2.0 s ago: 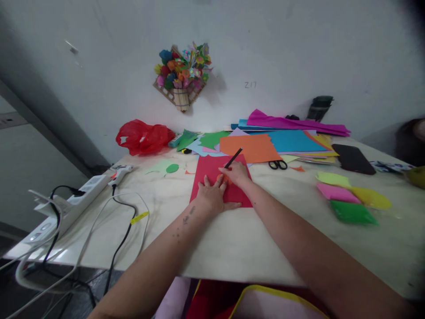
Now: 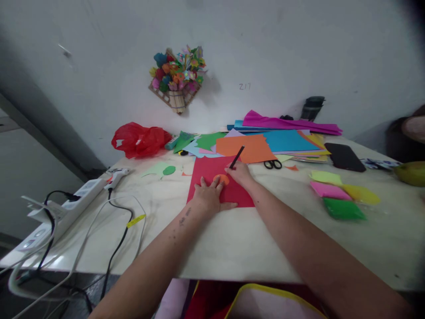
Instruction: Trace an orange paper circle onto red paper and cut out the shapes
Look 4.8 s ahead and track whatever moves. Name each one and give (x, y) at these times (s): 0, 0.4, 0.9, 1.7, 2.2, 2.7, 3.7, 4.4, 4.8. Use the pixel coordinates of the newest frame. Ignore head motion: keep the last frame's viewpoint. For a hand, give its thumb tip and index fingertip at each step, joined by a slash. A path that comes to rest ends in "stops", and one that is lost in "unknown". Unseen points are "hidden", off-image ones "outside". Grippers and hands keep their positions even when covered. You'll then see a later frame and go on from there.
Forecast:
left hand: (237, 204)/(224, 181) (237, 205)/(224, 181) (238, 204)/(224, 181) (238, 204)/(224, 181) (239, 203)/(224, 181) (239, 203)/(224, 181) (234, 198)/(225, 181) (223, 192)/(221, 174) (222, 192)/(219, 171)
right hand: (226, 168)/(226, 169) (228, 169)/(226, 168) (228, 170)/(226, 169) (228, 173)/(224, 170) (227, 174)/(224, 171) (228, 174)/(225, 171) (225, 172)/(223, 173) (223, 178)/(223, 178) (223, 179)/(223, 179)

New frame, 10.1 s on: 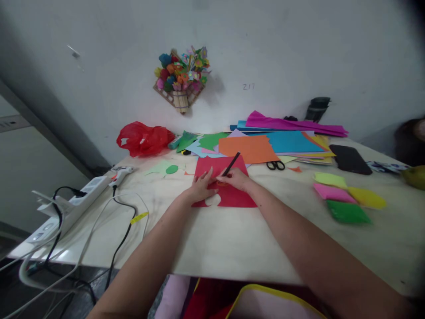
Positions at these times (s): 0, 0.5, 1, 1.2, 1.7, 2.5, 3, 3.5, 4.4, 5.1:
black pencil: (230, 166) (228, 168) (228, 168) (228, 167) (228, 168) (229, 165) (229, 165) (229, 165) (239, 159) (260, 154)
left hand: (218, 191)/(215, 168) (217, 192)/(213, 167) (217, 192)/(213, 168) (217, 192)/(213, 167) (217, 191)/(214, 167) (218, 191)/(214, 166) (218, 191)/(214, 167) (218, 191)/(215, 167) (219, 192)/(218, 167) (225, 182)/(214, 178)
right hand: (218, 179)/(217, 179) (216, 179)/(216, 179) (216, 180)/(216, 180) (216, 180)/(216, 180) (217, 180)/(217, 180) (218, 180)/(219, 181) (219, 180)/(221, 180) (219, 180)/(221, 180) (224, 168)/(225, 173) (241, 154)/(240, 159)

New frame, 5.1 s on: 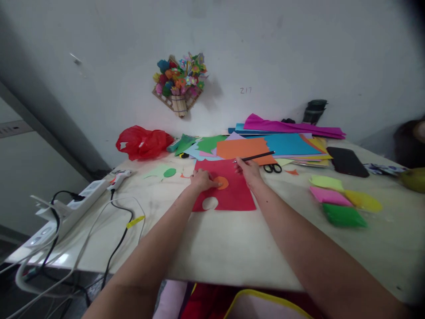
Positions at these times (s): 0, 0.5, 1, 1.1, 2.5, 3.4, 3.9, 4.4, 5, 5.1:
black pencil: (256, 157) (255, 160) (235, 172) (232, 173) (235, 173) (235, 176) (234, 178) stops
orange paper circle: (221, 183) (207, 168) (205, 176) (206, 178) (213, 187) stops
left hand: (222, 185)/(211, 181) (204, 168)/(198, 170) (202, 174)/(197, 174) (204, 176)/(198, 176) (211, 185)/(208, 182) (212, 185)/(205, 185) (212, 186)/(208, 180) (212, 186)/(207, 183) stops
right hand: (237, 157)/(236, 162) (243, 155)/(242, 154) unknown

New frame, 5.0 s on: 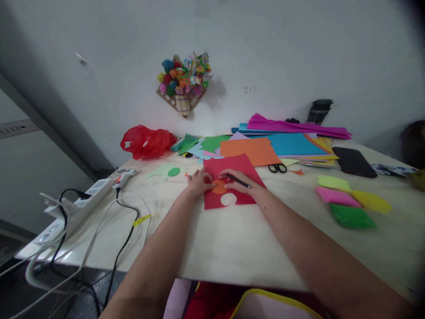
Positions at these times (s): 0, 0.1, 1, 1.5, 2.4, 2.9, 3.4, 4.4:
black pencil: (237, 180) (237, 180) (237, 181) (240, 173) (237, 166) (233, 165) stops
left hand: (217, 186)/(212, 183) (217, 185)/(211, 183) (225, 199)/(219, 183) (234, 212)/(222, 188) (233, 208)/(226, 188) stops
right hand: (225, 186)/(219, 176) (225, 187)/(219, 177) (224, 186)/(219, 180) (229, 175)/(223, 170) (223, 172)/(224, 175) (220, 173)/(223, 172) stops

